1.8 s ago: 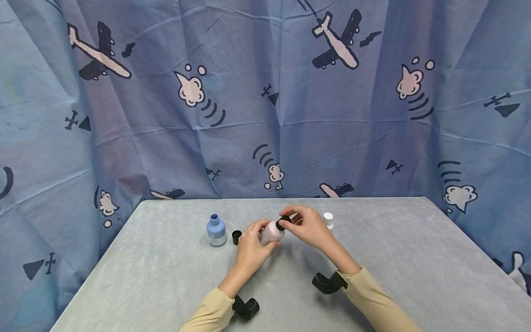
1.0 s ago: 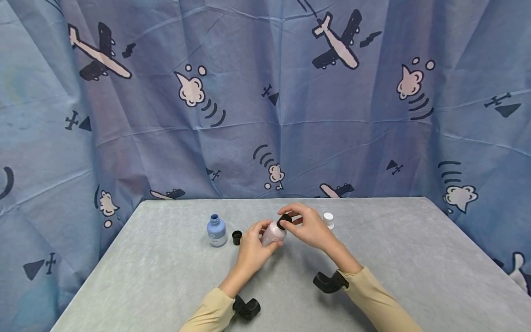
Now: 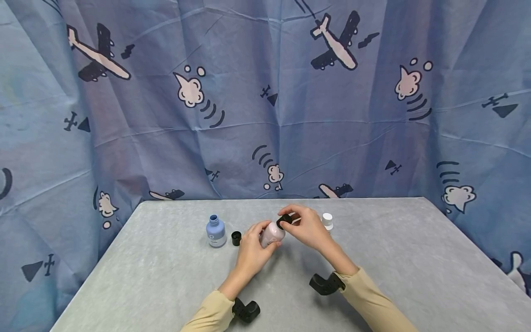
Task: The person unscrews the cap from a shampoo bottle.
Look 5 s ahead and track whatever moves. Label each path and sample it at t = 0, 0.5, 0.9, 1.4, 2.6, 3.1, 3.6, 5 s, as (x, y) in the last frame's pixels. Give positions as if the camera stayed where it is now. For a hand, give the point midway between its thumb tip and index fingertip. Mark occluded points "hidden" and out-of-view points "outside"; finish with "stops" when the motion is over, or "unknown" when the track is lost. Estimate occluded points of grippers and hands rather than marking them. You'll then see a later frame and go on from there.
black bottle cap: (285, 221) (285, 221) (286, 226) (288, 225) (290, 222) (288, 226) (287, 229) (288, 238)
left hand: (284, 231) (283, 231) (282, 232) (281, 232) (282, 227) (280, 228) (277, 227) (271, 234)
right hand: (288, 219) (290, 219) (291, 224) (293, 223) (296, 222) (295, 226) (294, 228) (296, 235)

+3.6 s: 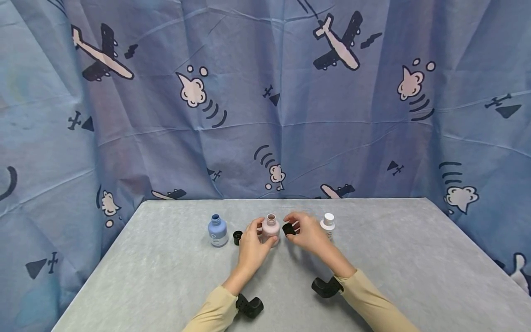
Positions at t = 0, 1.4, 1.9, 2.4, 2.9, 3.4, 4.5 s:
left hand: (278, 227) (273, 233) (279, 243) (300, 240) (318, 232) (328, 225) (337, 226)
right hand: (295, 228) (298, 235) (305, 235) (324, 228) (342, 219) (347, 219) (339, 218)

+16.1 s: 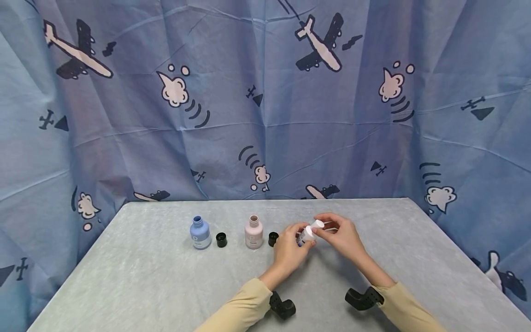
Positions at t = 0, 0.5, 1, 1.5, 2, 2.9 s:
white bottle cap: (319, 225) (316, 224) (321, 223) (324, 222) (325, 226) (323, 238)
right hand: (322, 223) (321, 223) (323, 223) (328, 221) (331, 224) (329, 238)

